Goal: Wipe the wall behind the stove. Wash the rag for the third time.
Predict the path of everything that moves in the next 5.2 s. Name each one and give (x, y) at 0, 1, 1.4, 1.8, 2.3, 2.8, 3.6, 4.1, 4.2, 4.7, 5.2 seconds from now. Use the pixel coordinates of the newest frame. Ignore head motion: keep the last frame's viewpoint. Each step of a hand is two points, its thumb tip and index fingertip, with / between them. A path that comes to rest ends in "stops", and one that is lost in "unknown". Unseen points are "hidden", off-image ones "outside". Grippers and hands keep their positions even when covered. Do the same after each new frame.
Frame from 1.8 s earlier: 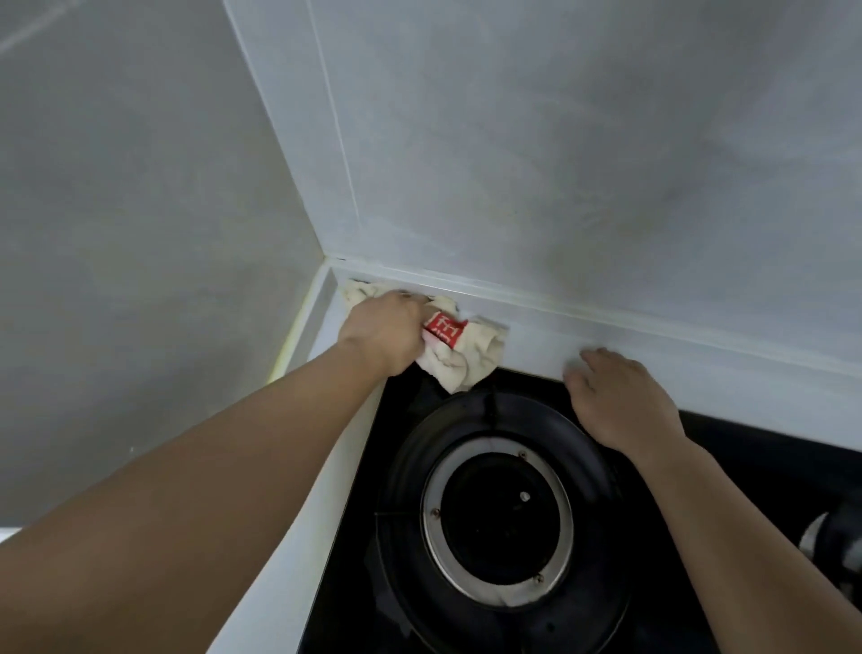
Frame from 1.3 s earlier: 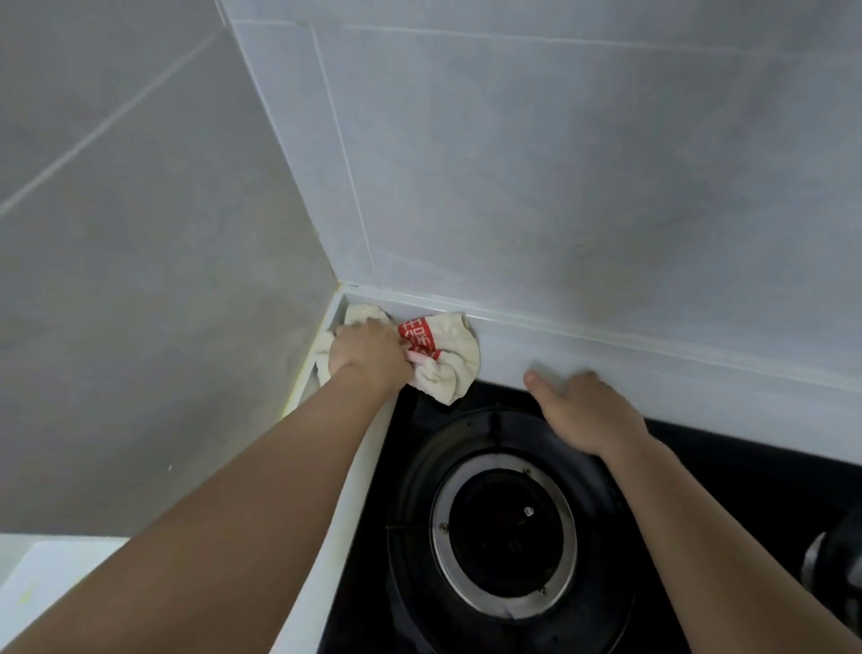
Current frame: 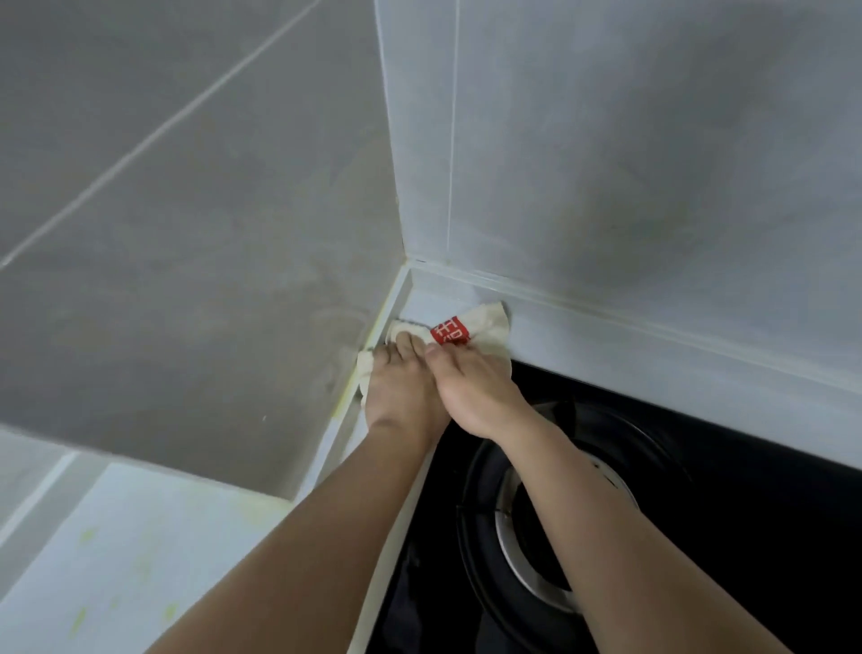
cream rag with red label: (438, 344) (345, 556) outside outside outside hidden hidden hidden hidden hidden hidden
left hand: (428, 380)/(411, 339) (362, 620)/(345, 543) outside outside outside unknown
right hand: (429, 340)/(425, 355) (328, 592)/(352, 626) outside outside outside unknown

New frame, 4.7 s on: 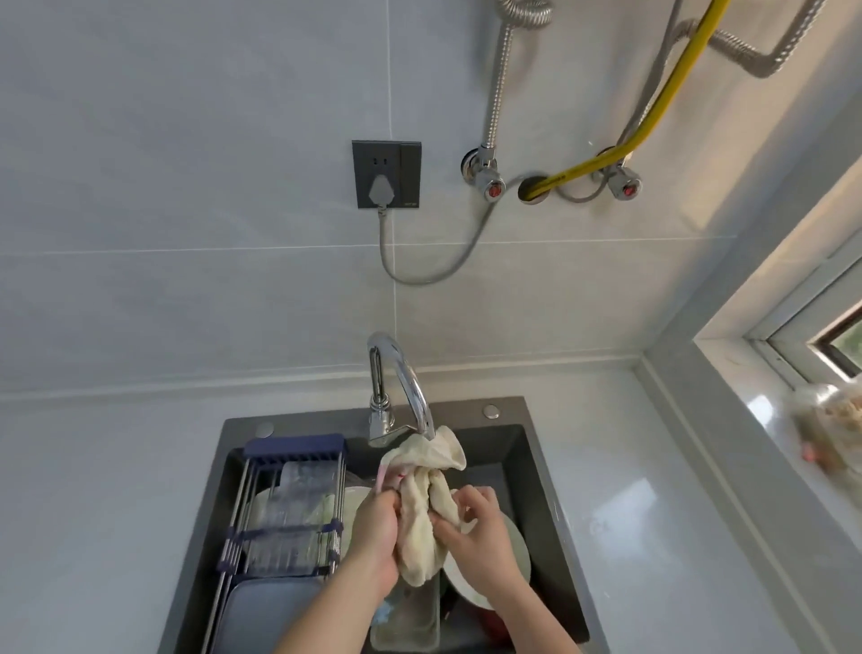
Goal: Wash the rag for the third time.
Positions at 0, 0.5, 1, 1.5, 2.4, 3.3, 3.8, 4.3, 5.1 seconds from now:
cream rag with red label: (420, 496) (433, 485) (432, 486) (419, 488) (420, 487) (426, 499) (419, 482) (424, 505) (419, 492)
left hand: (401, 497)/(418, 494) (431, 454)/(431, 450) (412, 479)/(399, 488) (428, 509)/(406, 442) (415, 456)/(419, 452) (422, 447)/(423, 439) (412, 453)/(426, 448) (420, 453)/(432, 449) (409, 447)/(419, 449)
right hand: (428, 521)/(442, 519) (428, 481)/(428, 474) (453, 484)/(453, 478) (417, 459)/(422, 451) (424, 454)/(424, 449) (442, 479)/(444, 498) (427, 466)/(426, 476) (435, 465)/(423, 461) (427, 453)/(438, 485)

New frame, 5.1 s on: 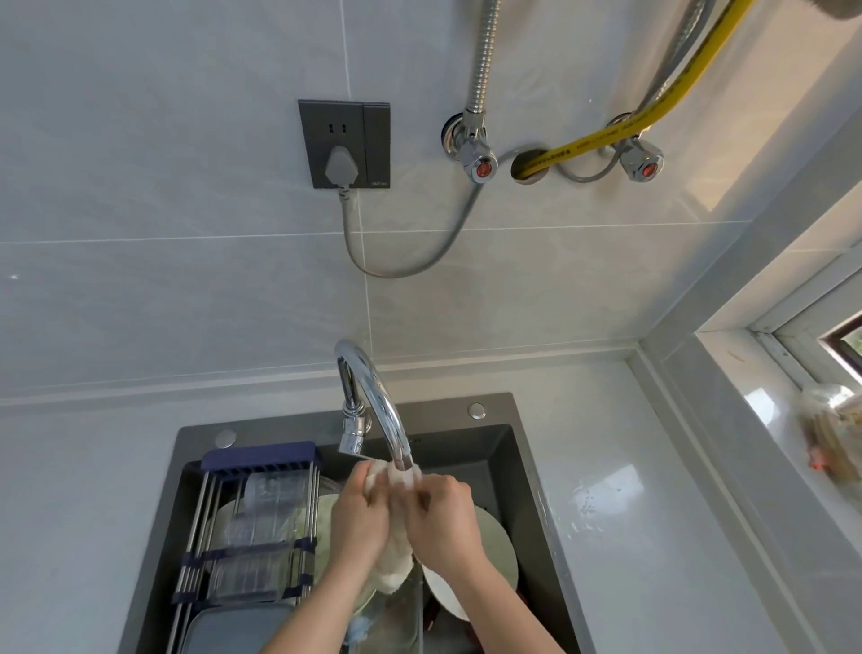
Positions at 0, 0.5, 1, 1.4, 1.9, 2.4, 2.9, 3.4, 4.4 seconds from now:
cream rag with red label: (395, 526) (411, 510) (406, 504) (391, 513) (415, 522) (412, 510) (406, 511) (402, 521) (418, 523)
left hand: (383, 470)/(395, 472) (393, 473)/(410, 473) (380, 467)/(388, 465) (364, 494)/(373, 482) (409, 478)/(417, 489) (396, 469)/(403, 475) (403, 473)/(407, 485) (396, 483)/(404, 501) (419, 494)/(422, 486)
right hand: (404, 480)/(417, 517) (419, 487)/(439, 461) (413, 462)/(414, 473) (388, 459)/(408, 484) (408, 506)/(404, 502) (421, 484)/(407, 497) (420, 468)/(418, 484) (422, 469)/(417, 492) (424, 487)/(423, 495)

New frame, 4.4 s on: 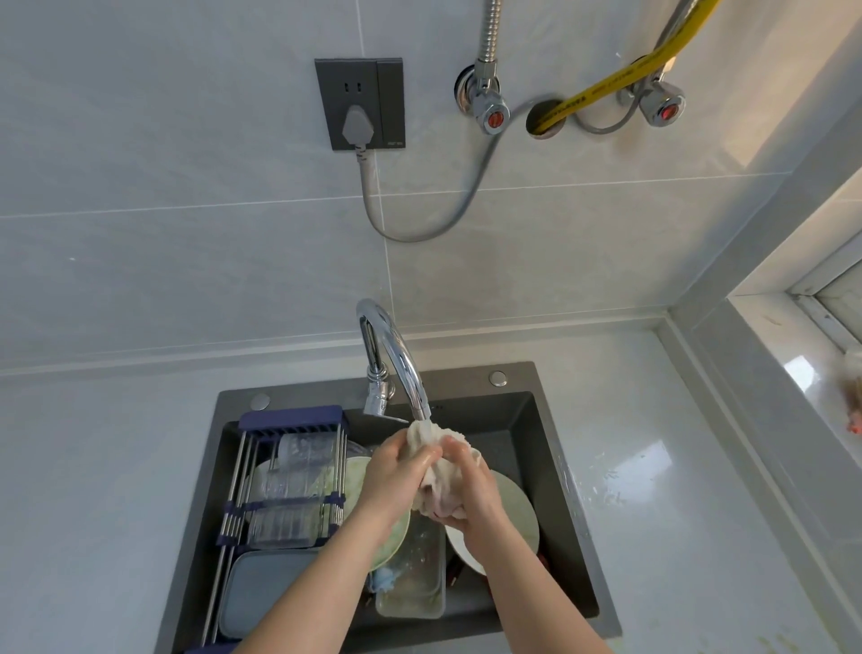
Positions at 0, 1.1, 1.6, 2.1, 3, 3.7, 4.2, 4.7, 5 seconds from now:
cream rag with red label: (438, 472) (428, 466) (428, 464) (425, 471) (424, 466) (428, 470) (419, 470) (425, 483) (438, 478)
left hand: (438, 444)/(442, 438) (392, 410)/(423, 438) (409, 425)/(415, 429) (414, 424)/(428, 431) (388, 393)/(402, 407) (417, 453)/(410, 446) (403, 422)/(415, 445) (409, 416)/(418, 441) (426, 413)/(432, 418)
right hand: (443, 439)/(443, 449) (417, 439)/(426, 424) (412, 454)/(424, 457) (421, 443)/(427, 434) (415, 448)/(413, 451) (440, 440)/(468, 395) (409, 427)/(422, 437) (434, 452)/(435, 461) (444, 463)/(450, 473)

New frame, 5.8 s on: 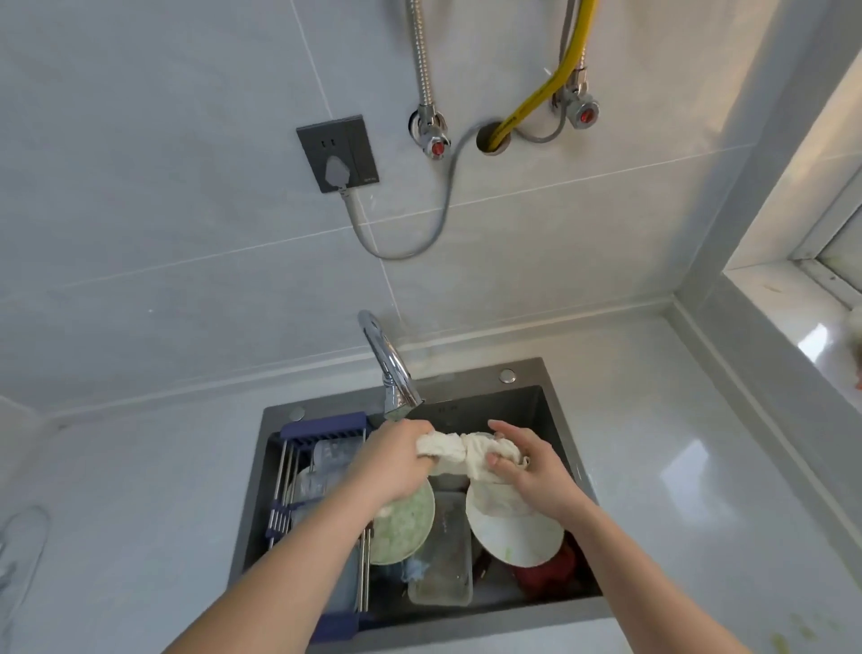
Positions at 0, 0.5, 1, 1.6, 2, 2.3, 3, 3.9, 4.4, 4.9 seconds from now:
cream rag with red label: (458, 456) (481, 453) (476, 386) (460, 437) (471, 410) (490, 437) (481, 442) (491, 470) (473, 473) (479, 467)
left hand: (432, 455)/(439, 447) (469, 390)/(493, 381) (437, 364)/(454, 349) (495, 486)/(473, 446) (489, 455)/(471, 437) (489, 471)/(473, 466) (485, 403)/(512, 418) (521, 455)/(521, 430) (498, 493)/(502, 461) (486, 486)/(476, 459)
right hand: (487, 455)/(488, 425) (505, 471)/(528, 408) (507, 414)/(510, 411) (488, 406)/(465, 376) (519, 384)/(500, 351) (552, 409)/(550, 385) (485, 460)/(480, 388) (522, 443)/(486, 389) (503, 443)/(444, 405) (492, 468)/(498, 451)

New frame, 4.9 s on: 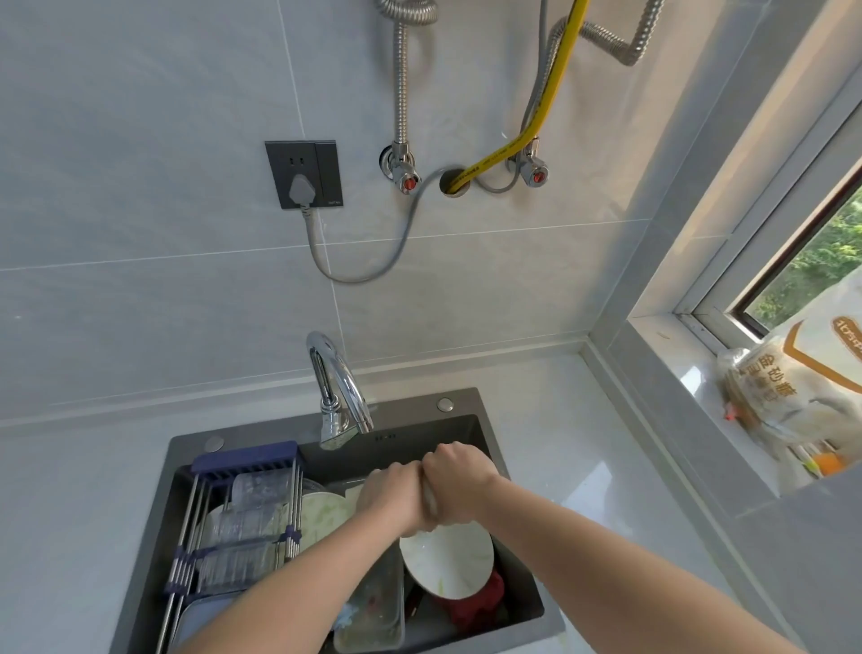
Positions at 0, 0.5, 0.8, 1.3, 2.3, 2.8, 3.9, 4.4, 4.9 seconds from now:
cream rag with red label: (426, 495) (425, 483) (421, 450) (456, 440) (425, 429) (423, 412) (459, 466) (460, 466) (442, 456)
left hand: (433, 514)/(422, 487) (421, 494)/(416, 449) (451, 434)/(432, 434) (474, 428)/(475, 428) (443, 412)/(452, 423) (445, 414)/(439, 405) (471, 469)/(476, 455) (472, 469)/(481, 451) (457, 428)/(440, 414)
right hand: (439, 495)/(444, 478) (431, 501)/(425, 454) (429, 509)/(459, 450) (493, 431)/(470, 445) (448, 463)/(442, 388) (428, 450)/(439, 436) (452, 519)/(457, 519) (453, 519)/(456, 517) (431, 496)/(440, 467)

